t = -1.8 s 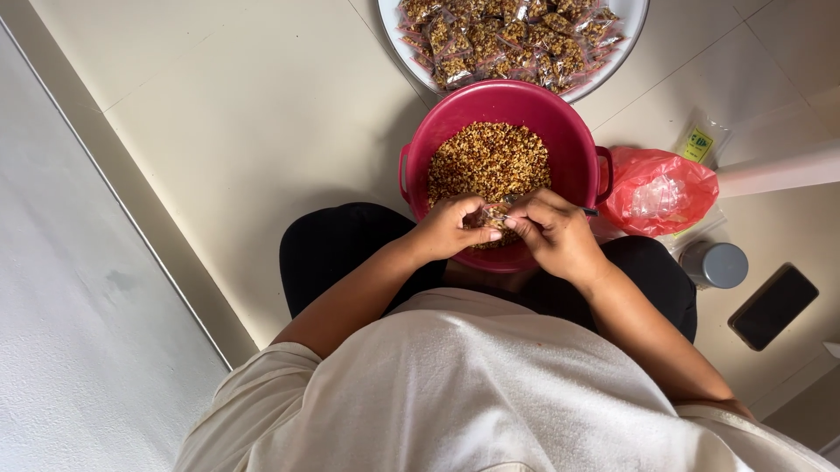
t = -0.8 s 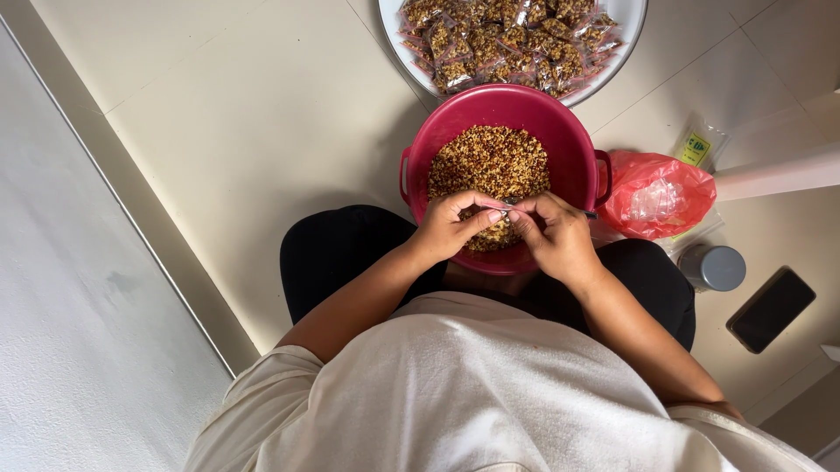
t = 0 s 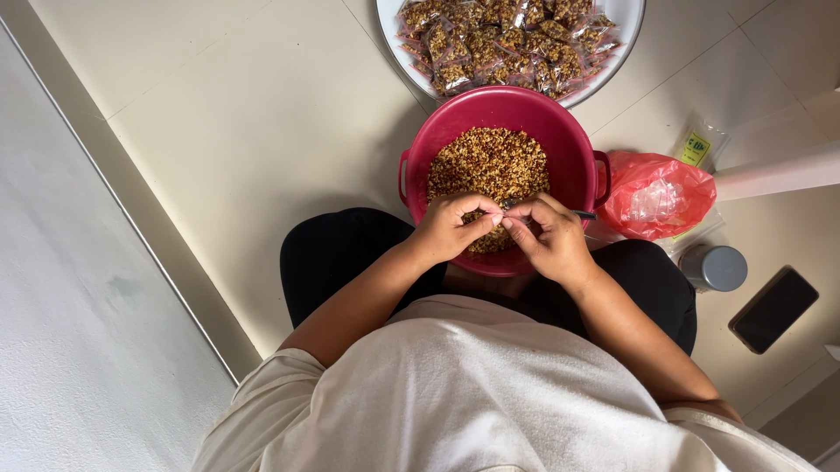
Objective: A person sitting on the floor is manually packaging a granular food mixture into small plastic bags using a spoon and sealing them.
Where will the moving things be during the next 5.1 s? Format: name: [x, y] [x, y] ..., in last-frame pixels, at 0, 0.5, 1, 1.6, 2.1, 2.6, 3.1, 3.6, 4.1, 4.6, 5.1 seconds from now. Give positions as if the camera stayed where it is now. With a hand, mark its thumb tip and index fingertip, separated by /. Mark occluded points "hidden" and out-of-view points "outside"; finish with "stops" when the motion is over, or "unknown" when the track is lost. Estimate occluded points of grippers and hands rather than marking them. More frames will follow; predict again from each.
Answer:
small clear plastic bag: hidden hidden hidden hidden hidden hidden [567, 187] [490, 216] [472, 207] [482, 209] [474, 230]
left hand: [496, 219]/[499, 214] [490, 218]/[496, 214] [486, 232]/[480, 214] [471, 221]/[472, 214] [472, 223]/[475, 217] [469, 220]/[472, 213] [475, 220]/[481, 213] [476, 219]/[483, 214] [482, 232]/[474, 229] [472, 224]/[472, 222] [489, 251]/[492, 213]
right hand: [506, 220]/[510, 222] [506, 218]/[515, 225] [494, 225]/[496, 222] [548, 127]/[548, 120] [633, 209]/[653, 200] [677, 206]/[690, 186] [597, 184]/[595, 182] [508, 210]/[506, 206] [478, 224]/[485, 219] [492, 230]/[489, 229] [483, 238]/[481, 236]

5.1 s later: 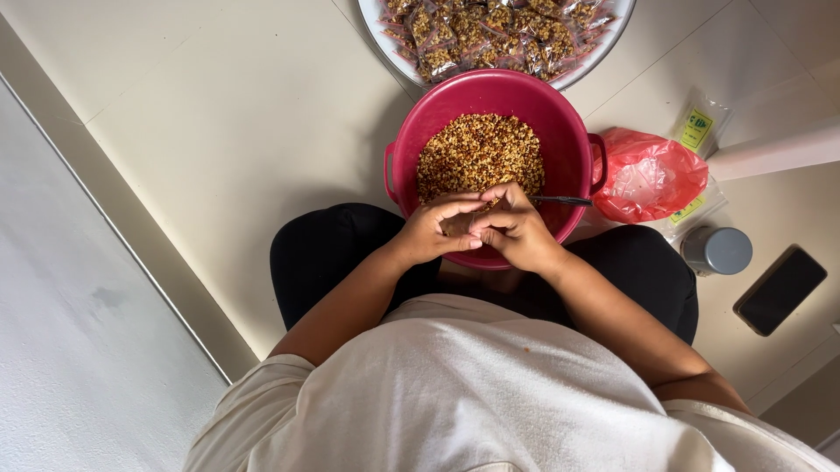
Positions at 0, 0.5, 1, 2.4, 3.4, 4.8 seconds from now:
small clear plastic bag: [463, 223] [465, 229] [462, 209] [451, 188] [461, 195] [467, 196]
metal spoon: [549, 199] [549, 199] [536, 196] [498, 182] [565, 184] [530, 204]
left hand: [479, 244]/[480, 205] [477, 252]/[477, 220] [481, 232]/[476, 186] [466, 205]/[458, 162] [480, 218]/[472, 173] [484, 216]/[479, 172]
right hand: [472, 231]/[470, 230] [481, 243]/[473, 230] [556, 201]/[560, 192] [523, 165]/[523, 164] [616, 167]/[626, 157] [553, 219]/[570, 193]

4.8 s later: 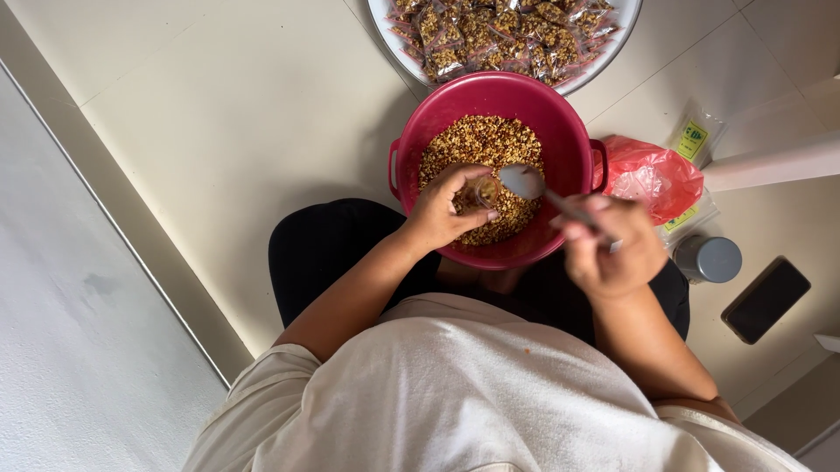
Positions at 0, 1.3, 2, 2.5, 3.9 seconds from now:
metal spoon: [558, 202] [559, 163] [581, 184] [580, 189] [519, 175]
right hand: [566, 220]/[584, 195] [607, 142]/[607, 140] [628, 168]/[634, 159] [619, 174]/[630, 162] [547, 158]/[541, 164]

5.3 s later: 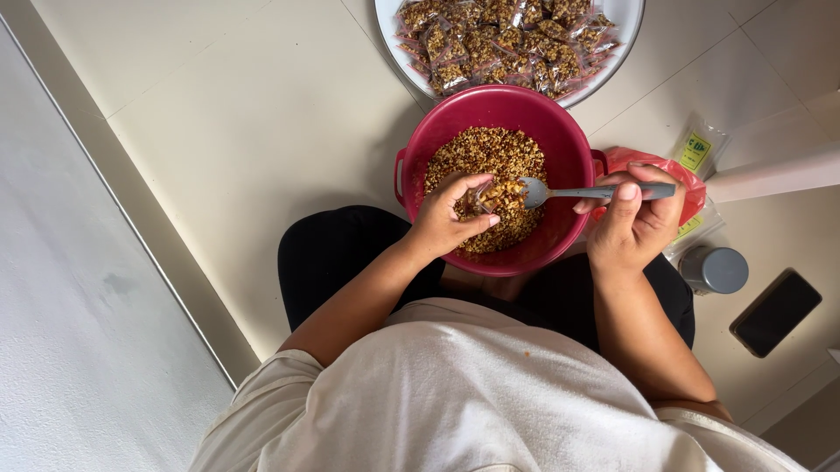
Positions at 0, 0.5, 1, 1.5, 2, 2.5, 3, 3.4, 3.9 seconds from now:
small clear plastic bag: [478, 201] [482, 202] [481, 199] [479, 200] [487, 206] [493, 205] [493, 209] stops
metal spoon: [588, 193] [574, 206] [565, 178] [557, 204] [592, 209] stops
left hand: [493, 221]/[490, 178] [498, 222]/[494, 177] [495, 223]/[491, 177] [492, 221]/[488, 179] [504, 224]/[502, 183] [497, 232]/[497, 198] [501, 228]/[501, 202] [500, 216]/[501, 203] [493, 207]/[494, 203]
right hand: [632, 186]/[636, 172] [605, 208]/[618, 186] [582, 173]/[580, 166] [569, 199]/[574, 195] [501, 210]/[500, 208] [517, 204]/[514, 206] [510, 211]/[511, 212] [514, 205]/[517, 204] [511, 207]/[515, 212]

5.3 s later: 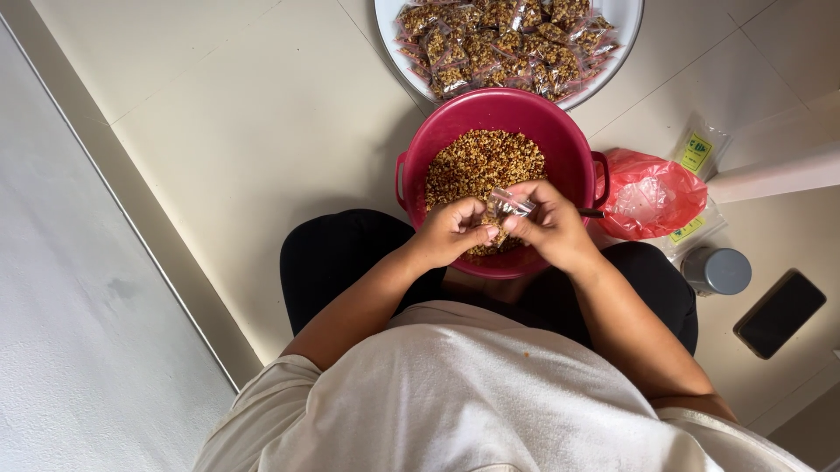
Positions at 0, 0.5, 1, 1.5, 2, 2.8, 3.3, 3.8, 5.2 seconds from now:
small clear plastic bag: hidden hidden hidden hidden [646, 182] [510, 227] [516, 201] [500, 197] [489, 214]
left hand: [493, 232]/[488, 225] [480, 233]/[478, 203] [472, 226]/[476, 214] [475, 228]/[479, 220] [485, 227]/[489, 215] [498, 216]/[499, 223] [495, 209]/[491, 209] [493, 213]/[490, 215] [499, 241]/[501, 199]
right hand: [507, 216]/[511, 203] [505, 207]/[506, 207] [602, 123]/[606, 110] [634, 211]/[657, 194] [610, 187]/[650, 149] [502, 234]/[525, 183] [520, 221]/[527, 213] [517, 214]/[524, 205] [543, 205]/[546, 182]

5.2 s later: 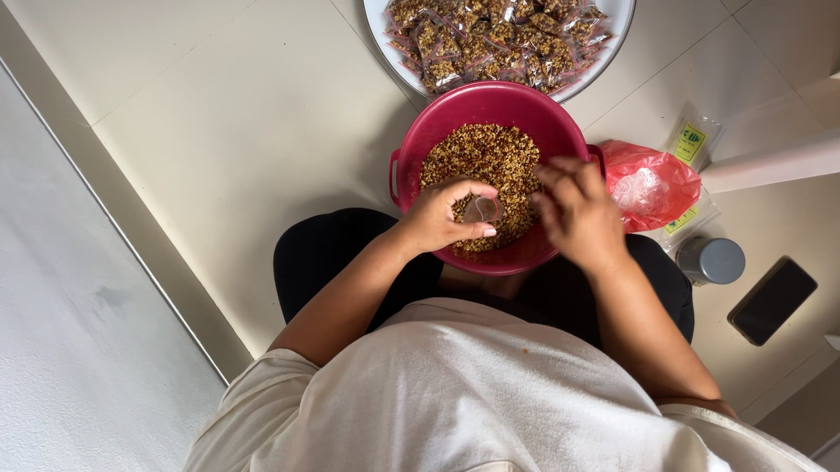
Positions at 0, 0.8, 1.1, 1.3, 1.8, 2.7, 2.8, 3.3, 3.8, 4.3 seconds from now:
small clear plastic bag: [482, 210] [481, 196] [483, 196] [483, 195] [473, 196] [478, 200] [478, 199] [486, 202] [479, 190] [475, 188]
metal spoon: hidden [542, 191] [531, 193] [526, 198] [563, 180] [594, 192] [594, 193] [576, 207] [543, 171] [500, 187]
left hand: [492, 236]/[493, 195] [494, 217]/[493, 177] [494, 216]/[494, 176] [496, 217]/[494, 175] [488, 213]/[486, 173] [499, 221]/[497, 177] [499, 222]/[498, 178] [504, 225]/[504, 179] [496, 213]/[491, 165] [493, 210]/[488, 161]
right hand: [536, 200]/[538, 177] [543, 194]/[548, 187] [544, 179]/[544, 184] [540, 183]/[538, 190] [603, 160]/[595, 166] [642, 180]/[640, 177] [640, 182]/[640, 177] [598, 211]/[611, 184] [581, 158]/[572, 160] [523, 175]/[515, 181]

